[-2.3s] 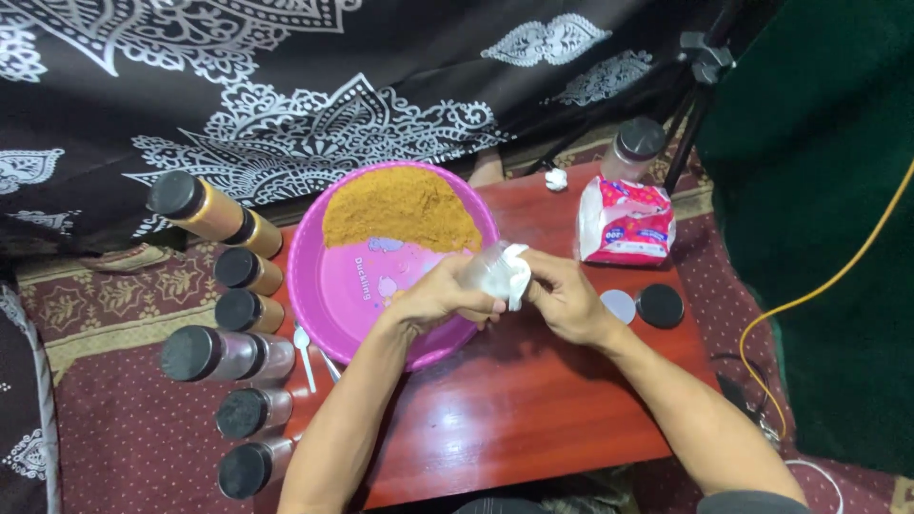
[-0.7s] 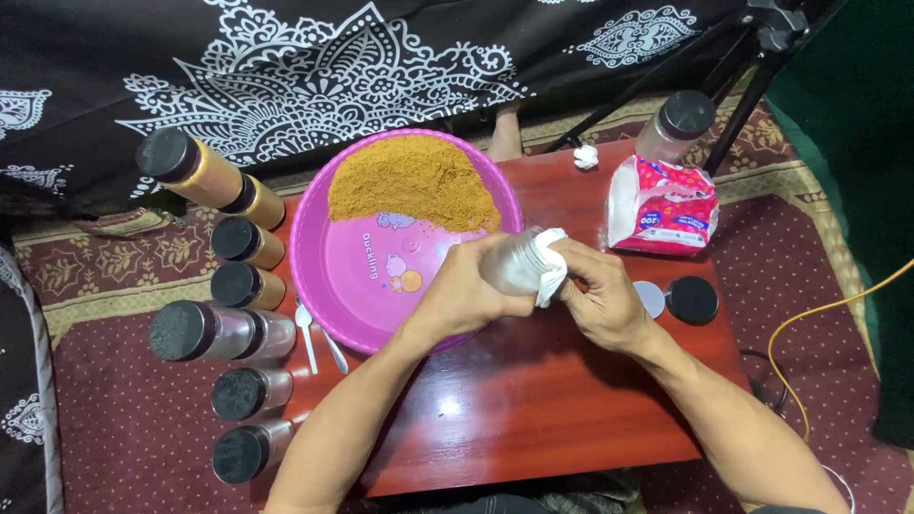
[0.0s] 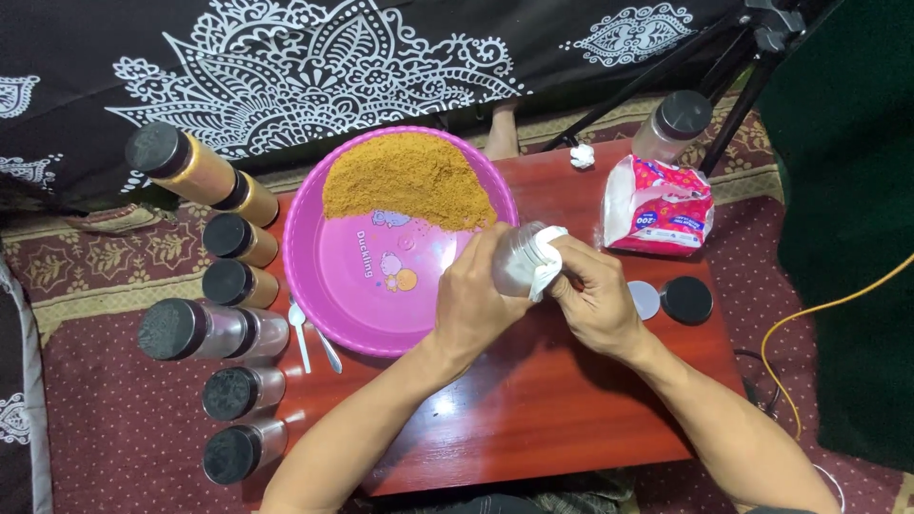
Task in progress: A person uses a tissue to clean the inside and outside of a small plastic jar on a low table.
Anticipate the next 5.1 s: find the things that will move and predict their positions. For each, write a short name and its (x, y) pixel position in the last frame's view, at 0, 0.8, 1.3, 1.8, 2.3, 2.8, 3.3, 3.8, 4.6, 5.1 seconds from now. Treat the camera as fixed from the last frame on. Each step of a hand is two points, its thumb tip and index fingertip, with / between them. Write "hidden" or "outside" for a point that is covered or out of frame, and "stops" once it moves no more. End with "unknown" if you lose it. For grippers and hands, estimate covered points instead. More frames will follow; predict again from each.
small open clear plastic jar: (523, 260) (524, 264) (505, 280) (506, 273) (508, 272) (522, 264) (526, 264) (513, 292) (510, 286) (516, 276)
white cleaning tissue: (543, 261) (557, 268) (528, 293) (534, 277) (532, 275) (532, 267) (531, 272) (550, 290) (543, 293) (539, 281)
left hand: (532, 287)/(510, 227) (524, 327)/(523, 227) (503, 319)/(522, 290) (523, 318)/(526, 264) (524, 319)/(516, 243) (524, 303)/(508, 228) (519, 296)/(507, 232) (493, 251)/(533, 251) (527, 346)/(531, 288) (527, 337)/(519, 257)
right hand: (535, 266)/(526, 271) (557, 262)/(559, 292) (522, 310)/(518, 306) (528, 294)/(521, 292) (525, 282)/(523, 291) (524, 268)/(519, 280) (527, 269)/(524, 287) (545, 283)/(541, 312) (531, 300)/(522, 294) (530, 283)/(518, 285)

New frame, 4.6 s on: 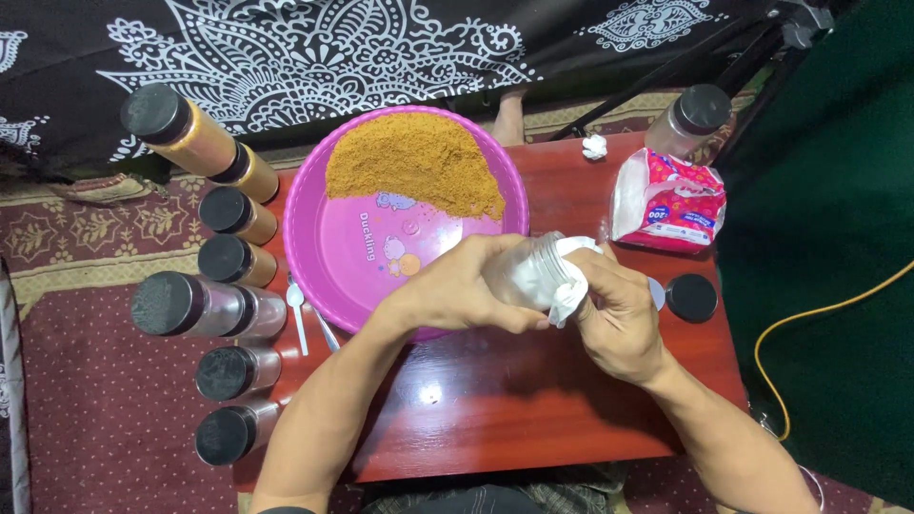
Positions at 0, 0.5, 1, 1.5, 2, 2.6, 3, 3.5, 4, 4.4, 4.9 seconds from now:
small open clear plastic jar: (528, 274) (532, 265) (543, 251) (538, 253) (513, 289) (524, 278) (528, 263) (537, 251) (542, 250) (528, 262) (515, 280)
white cleaning tissue: (566, 281) (562, 269) (561, 259) (571, 255) (544, 299) (560, 289) (561, 271) (561, 260) (556, 257) (559, 270) (540, 290)
left hand: (545, 335)/(548, 276) (541, 326)/(535, 245) (532, 284)/(521, 214) (558, 315)/(538, 214) (497, 341)/(530, 302) (521, 332)/(540, 271) (532, 320)/(536, 245) (539, 297)/(526, 216) (530, 277)/(524, 216) (534, 311)/(540, 251) (518, 342)/(528, 293)
right hand: (554, 288)/(542, 282) (554, 271)/(538, 273) (559, 258)/(540, 267) (575, 250)/(559, 265) (532, 318)/(530, 313) (552, 303)/(547, 298) (552, 280)/(540, 280) (558, 259)/(544, 264) (558, 256)/(545, 269) (559, 268)/(547, 287) (531, 307)/(528, 303)

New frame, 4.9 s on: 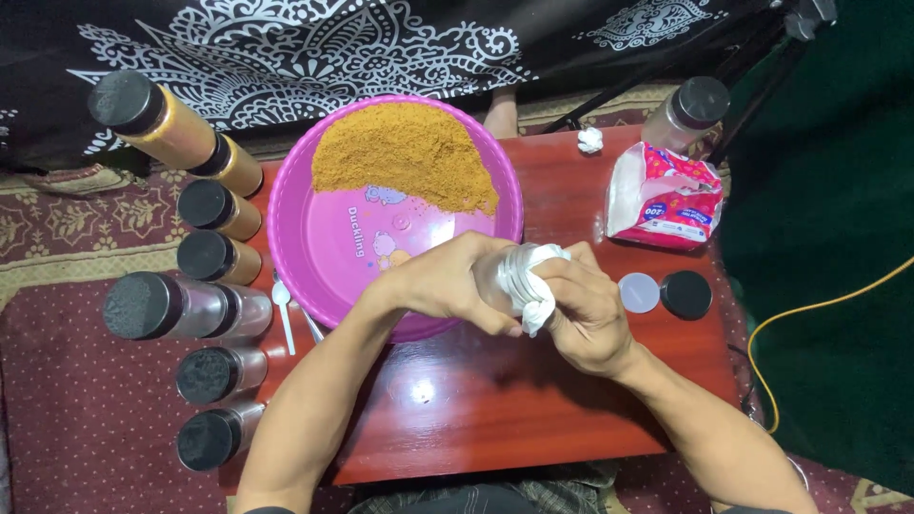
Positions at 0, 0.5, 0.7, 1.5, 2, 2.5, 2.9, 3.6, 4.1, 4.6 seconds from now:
small open clear plastic jar: (511, 278) (525, 268) (528, 258) (532, 268) (523, 276) (525, 270) (527, 262) (519, 288) (521, 278) (536, 265)
white cleaning tissue: (537, 288) (549, 276) (547, 268) (569, 272) (554, 284) (550, 273) (543, 266) (550, 293) (544, 286) (546, 279)
left hand: (514, 341)/(524, 291) (535, 326)/(534, 258) (533, 309)/(518, 240) (526, 305)/(526, 234) (523, 340)/(535, 246) (535, 332)/(533, 237) (525, 317)/(516, 231) (520, 349)/(526, 223) (524, 340)/(529, 244) (512, 309)/(506, 236)
right hand: (528, 306)/(524, 301) (540, 291)/(530, 292) (540, 274)/(528, 280) (567, 269)/(554, 288) (550, 292)/(538, 296) (549, 278)/(541, 293) (541, 263)/(540, 291) (549, 291)/(538, 306) (539, 295)/(536, 297) (545, 283)/(541, 299)

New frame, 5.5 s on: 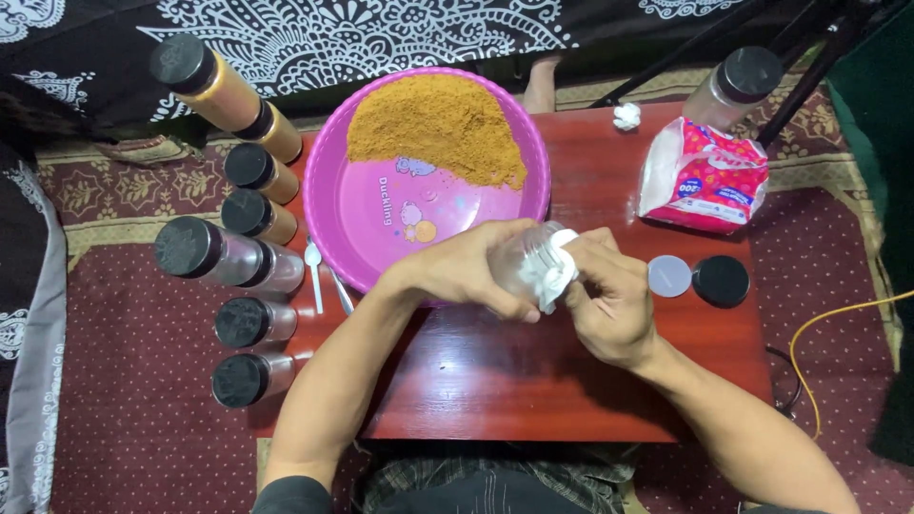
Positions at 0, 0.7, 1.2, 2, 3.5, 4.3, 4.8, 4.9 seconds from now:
small open clear plastic jar: (528, 263) (547, 244) (531, 253) (534, 258) (518, 261) (536, 246) (551, 240) (559, 241)
white cleaning tissue: (553, 270) (548, 252) (571, 250) (554, 258) (540, 271) (546, 251) (556, 248) (564, 251)
left hand: (534, 324)/(554, 262) (527, 297)/(513, 230) (519, 311)/(529, 219) (538, 318)/(542, 216) (513, 329)/(541, 232) (528, 302)/(517, 231) (516, 246)/(524, 202) (529, 273)/(532, 207)
right hand: (556, 285)/(542, 281) (546, 251)/(541, 272) (585, 237)/(566, 263) (555, 249)/(546, 279) (541, 280)/(531, 285) (548, 250)/(539, 272) (559, 241)/(544, 277) (568, 241)/(554, 277)

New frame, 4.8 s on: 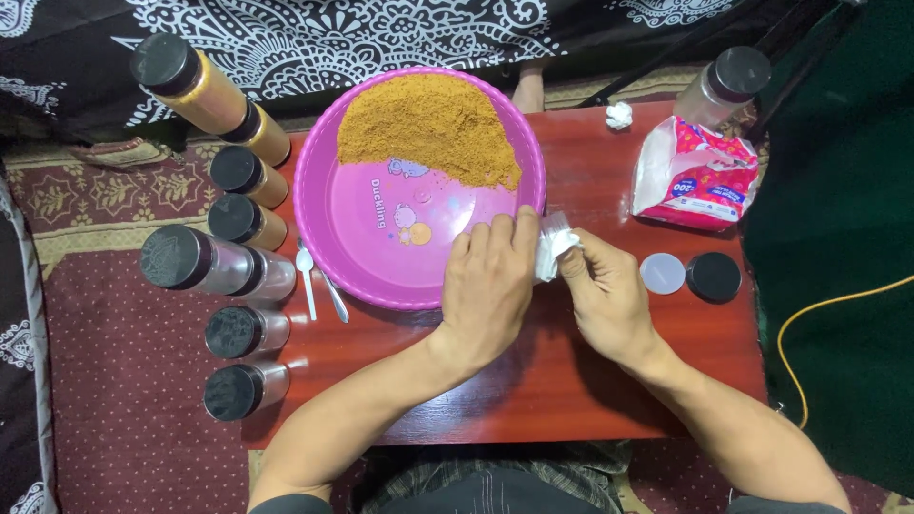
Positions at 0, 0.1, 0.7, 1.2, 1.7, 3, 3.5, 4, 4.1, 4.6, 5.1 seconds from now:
small open clear plastic jar: (550, 243) (558, 244) (531, 268) (540, 249) (538, 245) (502, 272) (504, 277) (512, 284) (514, 281) (515, 279) (522, 266)
white cleaning tissue: (557, 251) (565, 254) (553, 273) (549, 257) (572, 244) (537, 279) (521, 275) (505, 290) (503, 287) (504, 286) (510, 269)
left hand: (514, 250)/(524, 205) (527, 276)/(532, 210) (533, 332)/(544, 225) (525, 306)/(526, 209) (517, 296)/(523, 181) (480, 316)/(519, 208) (483, 322)/(518, 216) (499, 328)/(524, 246) (501, 328)/(526, 247) (501, 320)/(532, 246) (510, 306)/(542, 229)
right hand: (561, 244)/(545, 280) (570, 244)/(555, 280) (557, 278)/(547, 297) (554, 251)/(545, 282) (585, 227)/(561, 263) (534, 310)/(524, 286) (555, 297)/(523, 299) (533, 343)/(513, 314) (528, 337)/(505, 300) (529, 327)/(516, 308) (534, 320)/(524, 305)

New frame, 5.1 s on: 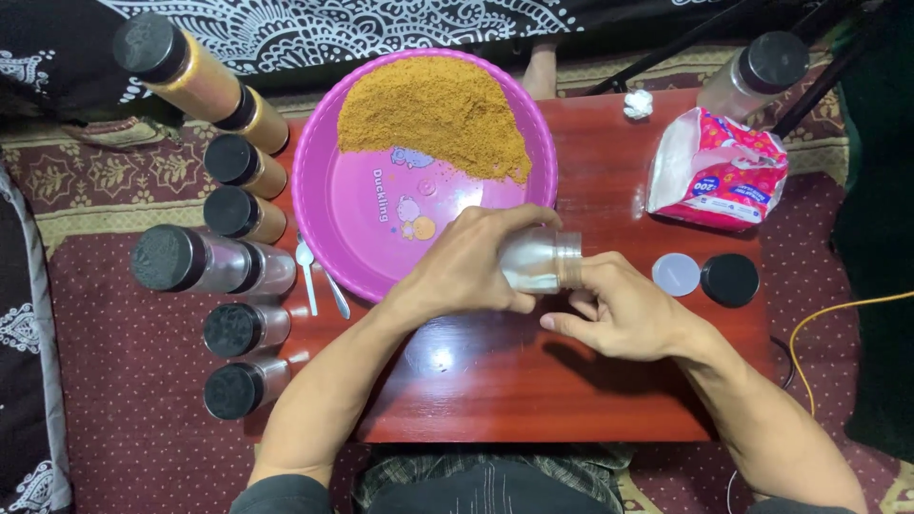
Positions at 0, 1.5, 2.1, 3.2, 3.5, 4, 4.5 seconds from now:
small open clear plastic jar: (538, 261) (580, 228) (524, 263) (534, 273) (553, 254) (524, 254) (521, 267)
white cleaning tissue: (526, 264) (569, 222) (513, 258) (526, 272) (542, 261) (513, 250) (510, 264)
left hand: (526, 304)/(561, 221) (495, 188)/(533, 160) (504, 186)/(515, 212) (461, 205)/(526, 220) (486, 193)/(550, 192) (482, 179)/(511, 205) (473, 184)/(508, 215)
right hand: (550, 318)/(540, 303) (578, 265)/(561, 242) (536, 323)/(518, 302) (578, 340)/(527, 304) (557, 296)/(527, 284) (537, 305)/(514, 276) (517, 348)/(525, 344)

